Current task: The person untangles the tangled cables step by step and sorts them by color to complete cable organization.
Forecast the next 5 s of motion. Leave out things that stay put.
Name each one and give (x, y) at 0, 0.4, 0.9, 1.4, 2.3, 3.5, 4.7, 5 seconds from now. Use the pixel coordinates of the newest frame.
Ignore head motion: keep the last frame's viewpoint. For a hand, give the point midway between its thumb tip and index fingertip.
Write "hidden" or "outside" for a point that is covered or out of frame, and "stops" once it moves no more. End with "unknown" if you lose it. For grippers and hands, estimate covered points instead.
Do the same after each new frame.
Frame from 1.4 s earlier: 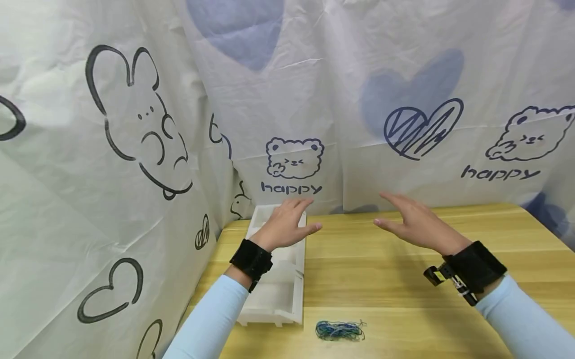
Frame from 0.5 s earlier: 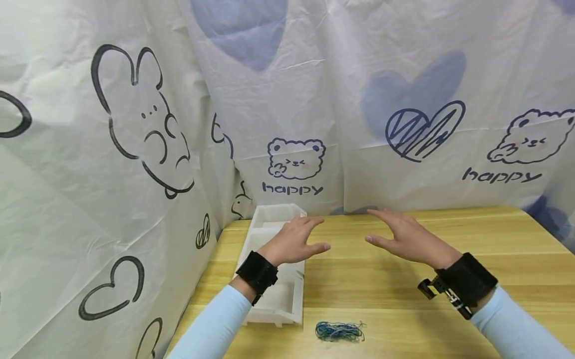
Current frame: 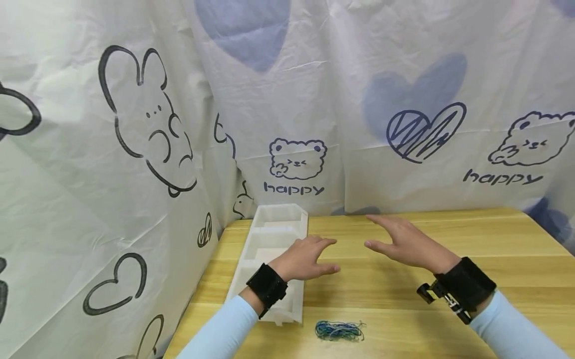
tangled bundle of blue, green and white wires: (340, 330) (340, 330) (340, 330) (339, 332) (345, 306) (343, 252) (346, 261) (346, 262)
left hand: (336, 254) (341, 270) (346, 294) (347, 324) (345, 308) (342, 242) (352, 248) (355, 254)
right hand: (364, 231) (363, 236) (359, 243) (357, 250) (353, 258) (356, 264) (351, 253) (351, 259)

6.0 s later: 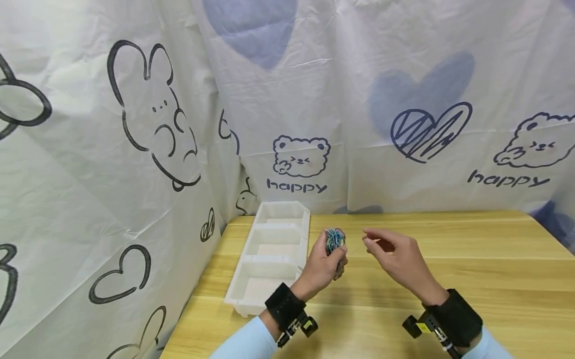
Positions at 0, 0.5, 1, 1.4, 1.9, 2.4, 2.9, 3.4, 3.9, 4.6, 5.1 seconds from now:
tangled bundle of blue, green and white wires: (336, 245) (336, 243) (334, 243) (324, 241) (298, 247) (297, 252) (299, 262) (278, 259) (277, 258) (289, 261) (298, 261)
thin white wire: hidden hidden hidden (352, 249) (399, 215) (378, 208) (335, 227) (291, 269) hidden hidden (260, 289)
left hand: (344, 241) (344, 239) (342, 239) (333, 237) (305, 243) (305, 251) (307, 260) (285, 253) (285, 251) (293, 250) (306, 254)
right hand: (362, 240) (343, 254) (345, 260) (367, 252) (423, 223) (400, 222) (353, 229) (298, 267) (282, 276) (303, 269) (311, 271)

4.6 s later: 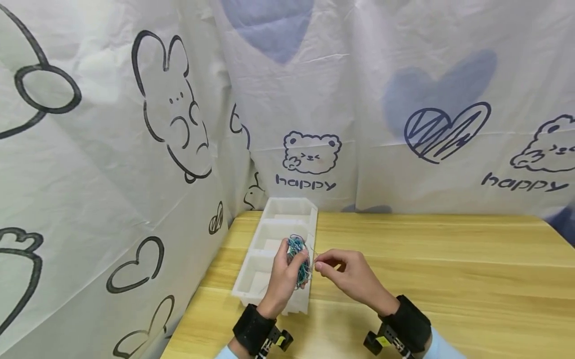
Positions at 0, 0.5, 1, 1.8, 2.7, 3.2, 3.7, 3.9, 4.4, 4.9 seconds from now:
tangled bundle of blue, green and white wires: (298, 257) (307, 258) (303, 255) (307, 256) (308, 253) (309, 254) (299, 252) (299, 251) (289, 244) (248, 242)
thin white wire: hidden hidden hidden hidden hidden hidden (321, 272) (323, 269) (318, 280) (351, 263)
left hand: (303, 247) (315, 251) (309, 248) (315, 249) (320, 249) (319, 249) (311, 251) (312, 251) (299, 245) (259, 234)
right hand: (312, 266) (321, 268) (330, 264) (328, 261) (322, 277) (324, 274) (326, 274) (329, 272) (332, 289) (375, 265)

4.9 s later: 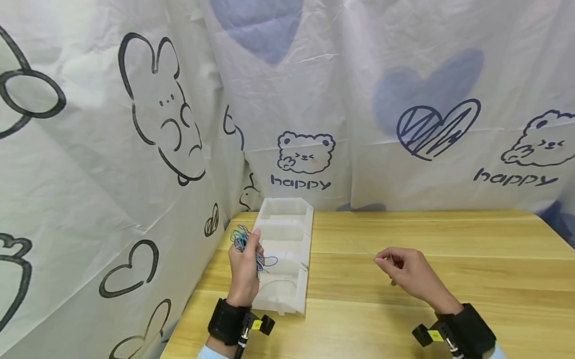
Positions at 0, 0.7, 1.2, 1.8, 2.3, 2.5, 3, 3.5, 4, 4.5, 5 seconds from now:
tangled bundle of blue, green and white wires: (243, 243) (249, 246) (250, 247) (252, 247) (251, 248) (253, 248) (259, 248) (266, 246) (274, 247) (284, 250) (288, 251)
thin white wire: (346, 261) (322, 270) (292, 277) (285, 279) (282, 290) stops
left hand: (254, 235) (259, 241) (261, 243) (263, 244) (263, 244) (265, 244) (270, 245) (277, 242) (287, 243) (297, 246) (301, 249)
right hand: (371, 262) (347, 270) (316, 277) (305, 276) (291, 283) (292, 280) (296, 279) (302, 278) (305, 281) (304, 279) (301, 286)

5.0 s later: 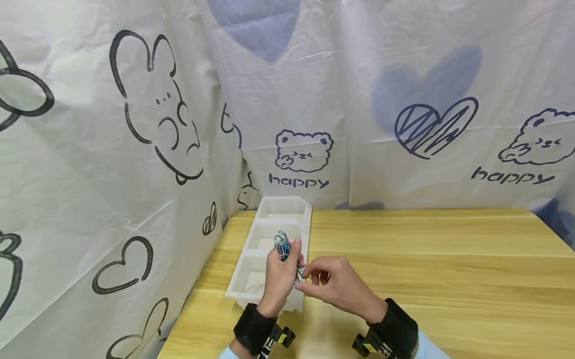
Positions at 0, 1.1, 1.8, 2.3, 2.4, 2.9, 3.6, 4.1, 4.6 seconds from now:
tangled bundle of blue, green and white wires: (285, 249) (277, 247) (284, 247) (219, 236) (222, 238) (227, 239) (231, 241) (232, 243) (236, 243)
thin white wire: hidden hidden (306, 277) (349, 257) (346, 252) (314, 261) (282, 280) (287, 297) (287, 297)
left hand: (298, 247) (290, 247) (291, 248) (232, 235) (231, 237) (239, 239) (243, 240) (245, 242) (249, 243)
right hand: (298, 284) (314, 277) (315, 282) (371, 259) (377, 256) (336, 260) (300, 278) (296, 277) (301, 273)

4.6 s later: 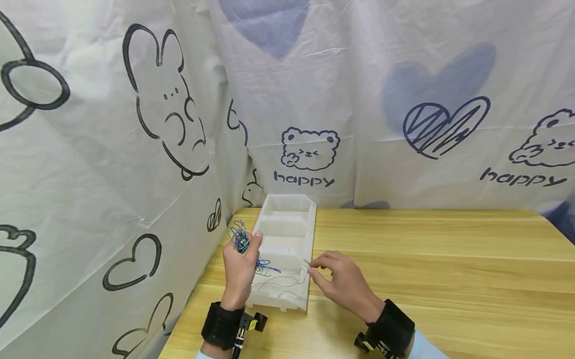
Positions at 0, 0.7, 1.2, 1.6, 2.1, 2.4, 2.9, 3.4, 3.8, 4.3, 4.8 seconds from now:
tangled bundle of blue, green and white wires: (242, 241) (255, 243) (264, 243) (276, 247) (283, 249) (282, 250) (284, 250) (282, 250) (275, 246) (239, 239) (239, 241)
thin blue wire: hidden hidden hidden hidden hidden (300, 278) (302, 275) (303, 272) (304, 269) (337, 243) (325, 233)
left hand: (254, 241) (267, 243) (278, 244) (290, 248) (296, 249) (296, 250) (298, 250) (288, 256) (280, 254) (248, 240) (247, 242)
right hand: (307, 272) (307, 273) (304, 275) (304, 273) (297, 283) (300, 285) (307, 281) (314, 279) (322, 276) (356, 259) (346, 253)

